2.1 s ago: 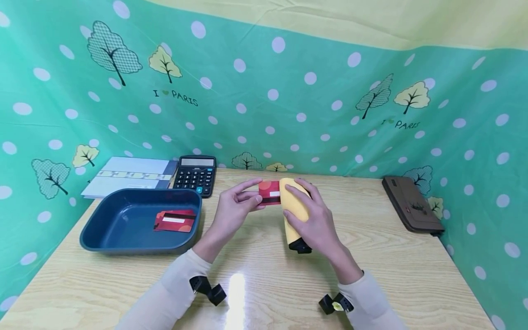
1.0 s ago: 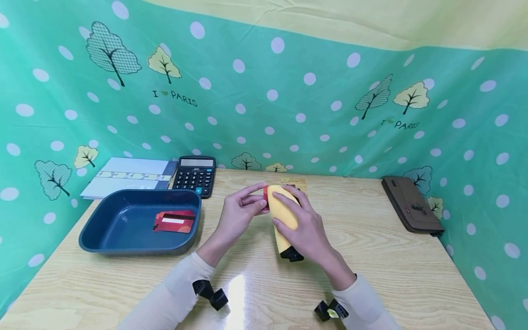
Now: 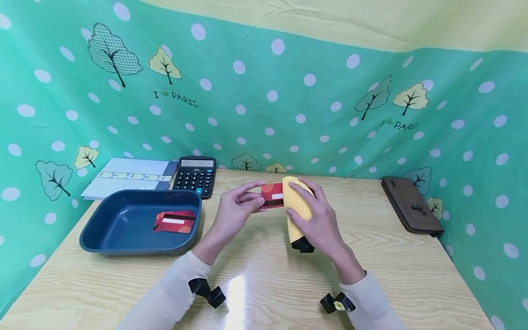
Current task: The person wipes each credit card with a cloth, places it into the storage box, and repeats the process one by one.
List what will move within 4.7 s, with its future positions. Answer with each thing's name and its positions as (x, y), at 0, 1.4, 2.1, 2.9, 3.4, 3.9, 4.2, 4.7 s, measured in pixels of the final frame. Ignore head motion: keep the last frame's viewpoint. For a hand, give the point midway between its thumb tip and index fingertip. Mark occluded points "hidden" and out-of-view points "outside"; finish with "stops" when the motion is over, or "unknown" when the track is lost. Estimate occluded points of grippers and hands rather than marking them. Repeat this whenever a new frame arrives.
yellow cloth: (297, 210) (311, 204) (314, 202) (317, 201) (329, 197) (335, 196) stops
red credit card: (275, 195) (188, 193) (172, 205) (176, 220) stops
left hand: (260, 192) (162, 186) (149, 198) (152, 204) (190, 192) (251, 196) (273, 198) (283, 197)
right hand: (285, 198) (301, 191) (304, 190) (307, 189) (321, 184) (328, 181) stops

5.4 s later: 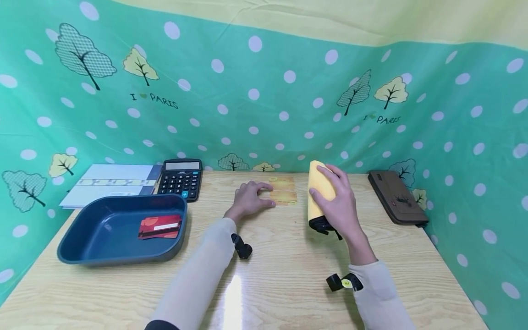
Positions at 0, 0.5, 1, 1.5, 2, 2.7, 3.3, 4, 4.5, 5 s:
yellow cloth: (320, 192) (320, 192) (320, 192) (318, 193) (314, 194) (301, 200) (288, 208) (282, 211) (277, 214) (272, 217)
gold credit card: (283, 197) (283, 197) (280, 197) (276, 196) (263, 192) (257, 193) (257, 193) (258, 194) (255, 195) (252, 197)
left hand: (272, 198) (269, 199) (267, 200) (263, 199) (251, 195) (243, 194) (243, 194) (247, 194) (250, 195) (252, 196)
right hand: (313, 179) (312, 179) (311, 180) (310, 180) (305, 181) (290, 189) (277, 196) (270, 200) (265, 204) (259, 209)

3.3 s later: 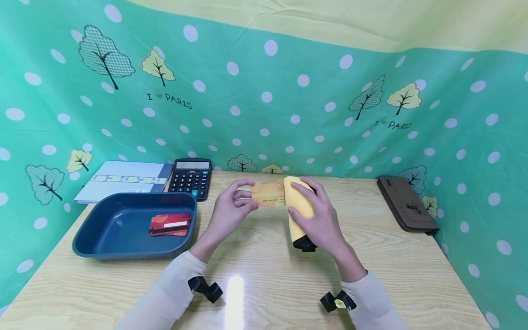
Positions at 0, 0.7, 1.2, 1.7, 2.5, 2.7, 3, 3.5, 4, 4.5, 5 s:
yellow cloth: (298, 210) (292, 213) (287, 215) (282, 218) (296, 209) (300, 207) (305, 205) stops
right hand: (287, 198) (280, 202) (276, 205) (269, 210) (286, 198) (290, 196) (295, 193) stops

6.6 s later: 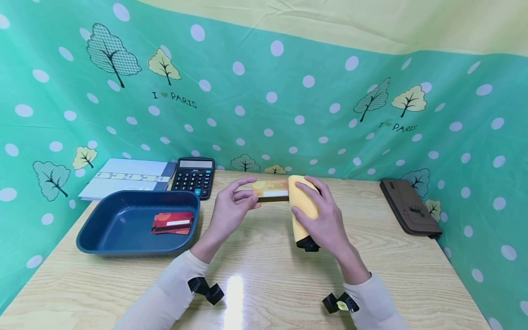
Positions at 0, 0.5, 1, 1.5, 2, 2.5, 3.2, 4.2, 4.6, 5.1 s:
yellow cloth: (302, 209) (299, 211) (290, 215) (282, 220) (286, 218) (299, 210) (307, 206) stops
gold credit card: (271, 191) (273, 192) (270, 195) (266, 198) (268, 198) (276, 194) (253, 185) (170, 212) (171, 212) (176, 215)
left hand: (253, 189) (256, 190) (261, 193) (264, 196) (263, 196) (260, 192) (230, 181) (146, 205) (147, 202) (153, 205)
right hand: (292, 198) (288, 199) (278, 205) (270, 211) (274, 207) (289, 198) (297, 195) stops

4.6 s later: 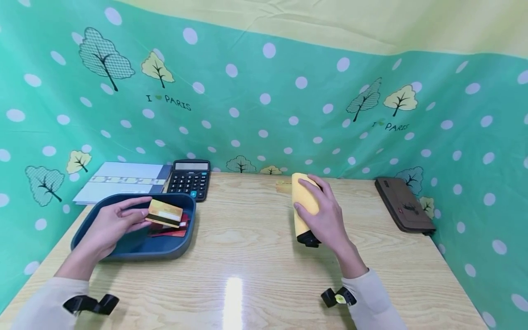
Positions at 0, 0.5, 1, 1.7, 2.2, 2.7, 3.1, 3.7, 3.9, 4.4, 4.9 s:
yellow cloth: (305, 205) (306, 206) (310, 204) (321, 199) (325, 197) (326, 197) (326, 196) (326, 196) (327, 197) (324, 198) (315, 201)
gold credit card: (165, 214) (170, 217) (169, 224) stops
gold credit card: (285, 187) (285, 187) (285, 187) (285, 187) (285, 187) (285, 187) (291, 183) (291, 184) (291, 184) (286, 179) (271, 182)
left hand: (142, 205) (149, 208) (156, 208) (246, 189) (270, 187) (278, 185) (277, 186) (275, 187) (274, 186) (267, 180) (251, 184)
right hand: (295, 193) (295, 193) (299, 191) (312, 187) (316, 185) (318, 183) (316, 184) (317, 183) (317, 183) (314, 184) (305, 188)

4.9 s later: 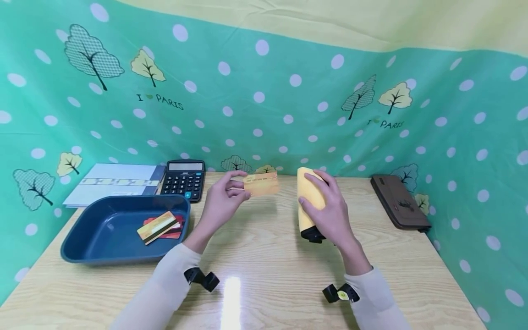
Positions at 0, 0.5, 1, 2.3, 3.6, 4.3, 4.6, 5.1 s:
yellow cloth: (310, 201) (297, 206) (288, 212) (277, 219) (282, 215) (296, 208) stops
gold credit card: (261, 184) (253, 191) (256, 193) (256, 201) (259, 202) (265, 197) (262, 194) (261, 194)
left hand: (245, 184) (236, 191) (239, 192) (251, 198) (251, 198) (243, 193) stops
right hand: (300, 188) (288, 194) (277, 200) (264, 209) (270, 205) (284, 196) stops

